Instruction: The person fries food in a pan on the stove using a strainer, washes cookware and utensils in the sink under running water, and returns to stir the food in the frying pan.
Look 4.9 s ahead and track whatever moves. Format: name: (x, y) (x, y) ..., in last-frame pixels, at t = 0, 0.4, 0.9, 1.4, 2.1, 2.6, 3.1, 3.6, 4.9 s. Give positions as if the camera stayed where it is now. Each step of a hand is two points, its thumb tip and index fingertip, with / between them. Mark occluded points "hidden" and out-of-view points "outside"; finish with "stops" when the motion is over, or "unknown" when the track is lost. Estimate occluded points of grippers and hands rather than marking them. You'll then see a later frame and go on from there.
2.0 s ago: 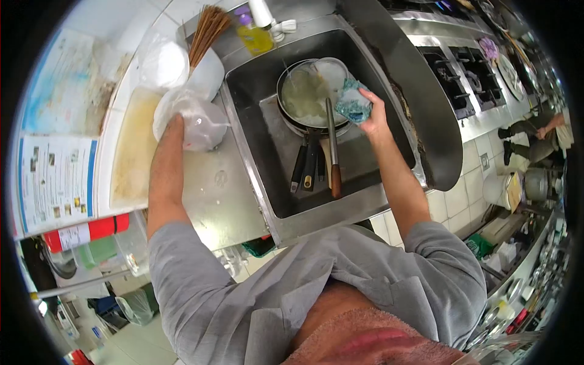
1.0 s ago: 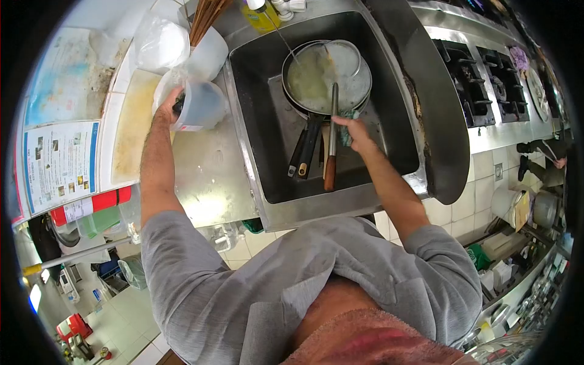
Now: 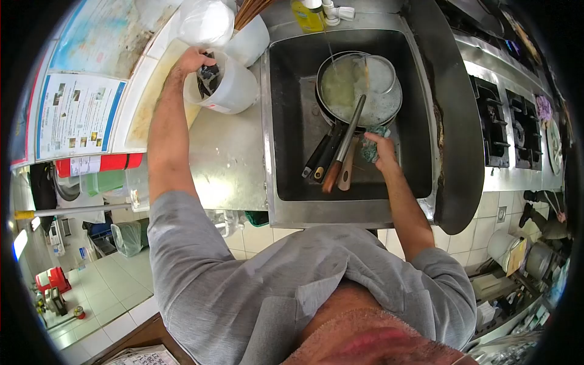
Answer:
green and grey scouring sponge: (372, 143) (365, 128) (367, 134) (312, 94) (385, 124) hidden hidden hidden (382, 80)
dark steel wool scrubber: (209, 70) (208, 76) (208, 83) (223, 35) hidden hidden hidden hidden hidden
frying pan with wooden handle: (358, 102) (358, 102) (358, 102) hidden hidden hidden (346, 102) (304, 63) (358, 87)
left hand: (212, 61)/(209, 55) (221, 81)/(223, 80) (209, 70)/(211, 69) (225, 45)/(225, 30) (356, 141)/(356, 154) (363, 153)/(365, 156) (359, 138)/(350, 140) (300, 139)/(291, 135) (339, 151)/(334, 150)
right hand: (366, 132)/(368, 129) (361, 112)/(362, 107) (367, 121)/(366, 118) (324, 69)/(313, 78) (380, 137)/(384, 119) (372, 160)/(363, 148) (381, 155)/(376, 134) (383, 141)/(390, 121) (376, 77)/(384, 73)

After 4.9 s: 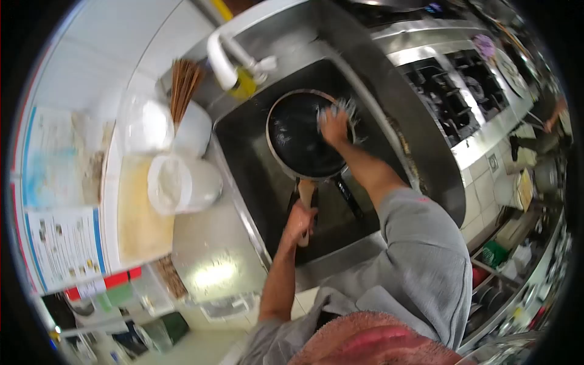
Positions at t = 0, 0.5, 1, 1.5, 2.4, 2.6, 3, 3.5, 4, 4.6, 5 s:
green and grey scouring sponge: (328, 114) (309, 131) (290, 148) (319, 148) (167, 181) stops
frying pan with wooden handle: (308, 134) (322, 141) (322, 141) (320, 141) (318, 143) (318, 143) (318, 143) (318, 143) (322, 141) (297, 143) (288, 121)
left hand: (315, 206)/(310, 207) (319, 213)/(317, 212) (319, 213)/(315, 211) (319, 208)/(315, 210) (198, 280)/(186, 282) (205, 293)/(194, 292) (269, 117)/(269, 111) (252, 93)/(260, 94) (334, 211)/(331, 211) (325, 232)/(318, 230) (319, 213)/(314, 213)
right hand: (321, 116)/(327, 108) (296, 143)/(289, 138) (295, 150)/(292, 143) (312, 160)/(309, 145) (242, 107)/(245, 95) (263, 63)/(273, 53) (262, 62)/(266, 57) (263, 70)/(265, 58) (268, 130)/(264, 127) (257, 128)/(262, 124) (329, 139)/(332, 124)

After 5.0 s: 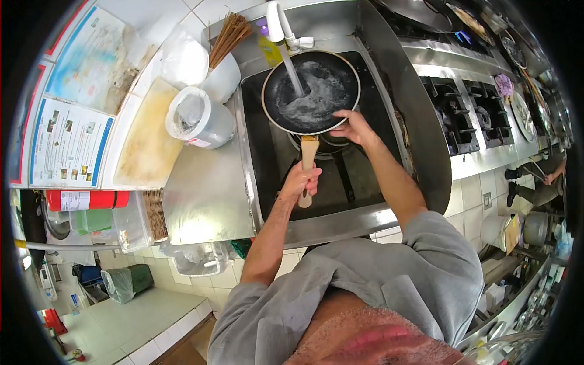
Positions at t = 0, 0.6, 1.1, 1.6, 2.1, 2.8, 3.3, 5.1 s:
frying pan with wooden handle: (310, 92) (326, 84) (311, 121) (318, 102) (321, 108) (479, 105) (472, 112) (465, 102)
left hand: (319, 169)/(314, 169) (320, 84)/(315, 87) (321, 193)/(312, 191) (329, 177)/(322, 175) (306, 188)/(299, 185) (486, 222)/(476, 206) (354, 173)/(346, 170) (323, 133)/(318, 128)
right hand: (342, 112)/(348, 102) (353, 109)/(351, 103) (344, 96)/(344, 94) (285, 123)/(279, 114) (349, 143)/(349, 136) (449, 239)/(456, 218) (467, 173)/(468, 171) (192, 115)/(186, 102)

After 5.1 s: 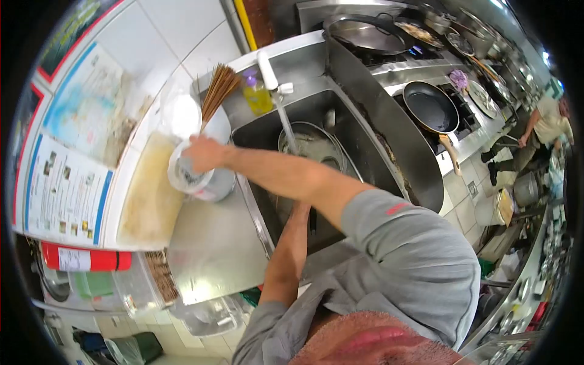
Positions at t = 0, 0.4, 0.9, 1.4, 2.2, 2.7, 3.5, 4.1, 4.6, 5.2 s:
green and grey scouring sponge: (187, 164) (216, 140) (263, 107) (301, 138) (344, 176) (339, 145) (269, 144) (192, 159) stops
steel ladle with wooden grip: (347, 160) (347, 160) hidden hidden hidden (354, 168) (314, 183) (278, 179) (284, 130) (256, 160)
small steel bowl: hidden (318, 167) (299, 160) (319, 132) (310, 132) (249, 199) (227, 220) stops
left hand: (322, 167)/(317, 164) (305, 163)/(300, 156) (280, 153)/(283, 151) (297, 130)/(295, 126) (290, 124)/(283, 123) (232, 207)/(226, 206) (324, 203)/(321, 202) (285, 199)/(284, 193) (279, 118)/(282, 116) (259, 164)/(249, 166)
right hand: (199, 166)/(190, 153) (191, 169)/(188, 160) (263, 117)/(253, 99) (300, 131)/(298, 129) (338, 158)/(336, 161) (334, 141)/(338, 133) (258, 133)/(260, 129) (270, 127)/(270, 133) (295, 138)/(301, 135) (283, 142)/(278, 139)

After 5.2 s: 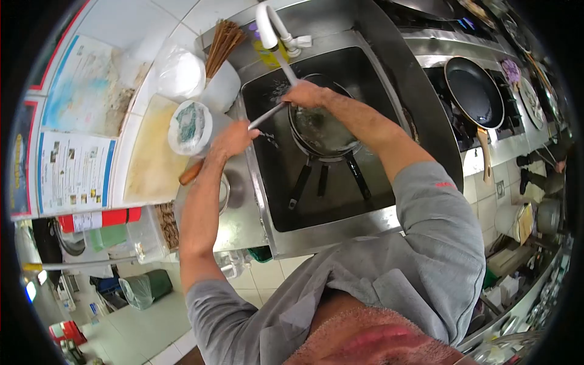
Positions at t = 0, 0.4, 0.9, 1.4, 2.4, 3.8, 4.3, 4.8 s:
steel ladle with wooden grip: (263, 119) (283, 156) (303, 144) (291, 155) (301, 169) (290, 156) (294, 133) (329, 152)
left hand: (257, 129)/(248, 129) (276, 174)/(275, 182) (305, 154)/(301, 159) (289, 176)/(281, 169) (298, 185)/(296, 186) (290, 178)/(284, 167) (301, 155)/(296, 143) (280, 67)/(284, 68)
right hand: (292, 103)/(287, 99) (304, 103)/(306, 96) (316, 93)/(321, 90) (308, 88)/(309, 84) (302, 55)/(303, 42) (300, 91)/(303, 89) (304, 91)/(297, 94) (300, 113)/(313, 125)

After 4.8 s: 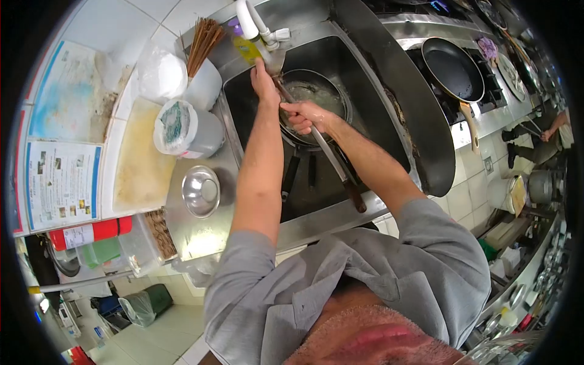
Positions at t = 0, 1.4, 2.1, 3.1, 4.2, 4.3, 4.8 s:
green and grey scouring sponge: (172, 122) (172, 122) (172, 122) (170, 131) (275, 81) (276, 98) (308, 76)
steel ladle with wooden grip: (317, 137) (456, 94) stops
small steel bowl: hidden hidden hidden hidden (298, 83) (283, 86) (283, 76)
dark pan with black handle: (314, 109) (308, 119) (306, 115) (314, 108) stops
left hand: (261, 59)/(265, 59) (300, 145)/(295, 146) (283, 121)/(278, 118) (285, 107)/(278, 103) (275, 83)/(274, 76) (267, 83)/(265, 75) (270, 80)/(264, 71)
right hand: (285, 100)/(299, 110) (440, 36)/(437, 26) (307, 137)/(309, 128) (164, 129)/(163, 109) (277, 89)/(275, 84) (285, 96)/(280, 90) (299, 84)/(310, 72)

